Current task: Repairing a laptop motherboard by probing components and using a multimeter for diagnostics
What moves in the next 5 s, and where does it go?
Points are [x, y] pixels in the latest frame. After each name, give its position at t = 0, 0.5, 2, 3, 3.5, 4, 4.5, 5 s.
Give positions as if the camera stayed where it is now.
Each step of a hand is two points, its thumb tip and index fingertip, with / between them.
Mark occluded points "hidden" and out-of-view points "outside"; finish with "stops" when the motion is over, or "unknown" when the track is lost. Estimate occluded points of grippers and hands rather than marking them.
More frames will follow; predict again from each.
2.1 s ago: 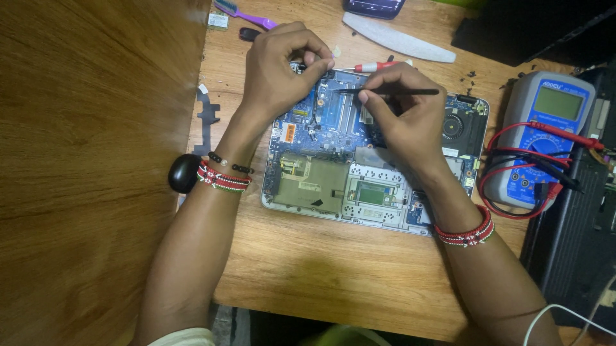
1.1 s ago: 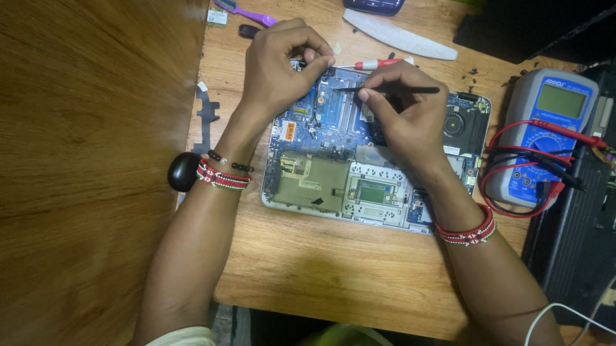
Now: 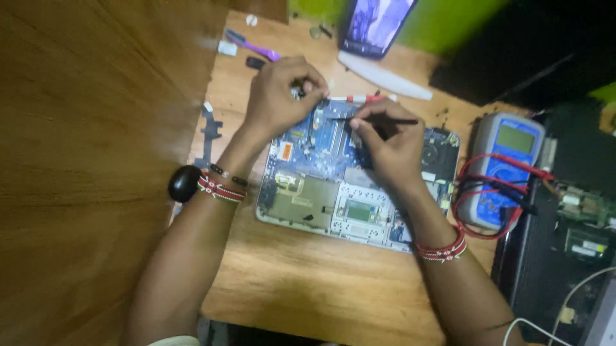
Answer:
left hand: [325, 88]/[322, 88] [323, 96]/[324, 91] [343, 107]/[338, 102] [340, 105]/[337, 101] [336, 103]/[333, 101] [335, 100]/[333, 101] [337, 99]/[333, 100] [340, 98]/[323, 99]
right hand: [352, 119]/[358, 118] [348, 120]/[353, 118] [365, 108]/[369, 109] [364, 109]/[370, 108] [365, 110]/[370, 107] [363, 111]/[369, 108] [358, 118]/[365, 115] [353, 123]/[360, 122]

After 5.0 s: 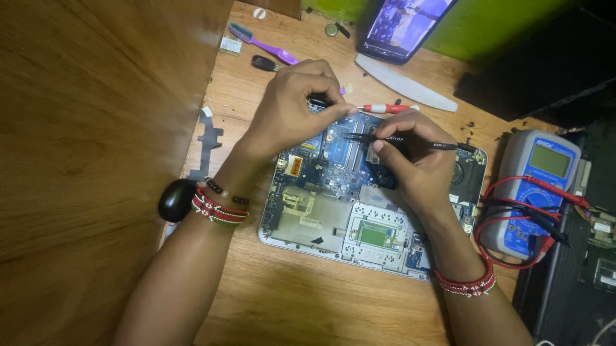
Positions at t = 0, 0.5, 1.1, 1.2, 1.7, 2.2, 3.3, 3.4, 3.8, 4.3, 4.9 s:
black tweezers: [400, 141] [402, 142] [398, 143] [398, 143] [399, 144] [399, 144] [406, 138] [403, 138] [395, 138] [395, 139] [377, 142]
left hand: [358, 110]/[338, 110] [348, 107]/[333, 112] [349, 105]/[336, 105] [347, 105]/[334, 105] [350, 97]/[334, 103] [349, 97]/[333, 102] [339, 74]/[334, 105] [338, 69]/[335, 105] [335, 64]/[338, 100] [310, 55]/[334, 102] [313, 55]/[334, 101]
right hand: [372, 139]/[381, 139] [369, 142]/[379, 138] [374, 140]/[378, 143] [374, 140]/[378, 143] [375, 143]/[379, 144] [375, 143]/[380, 146] [375, 137]/[382, 133] [374, 135]/[383, 132] [369, 135]/[377, 127] [370, 137]/[382, 132] [371, 143]/[371, 135]

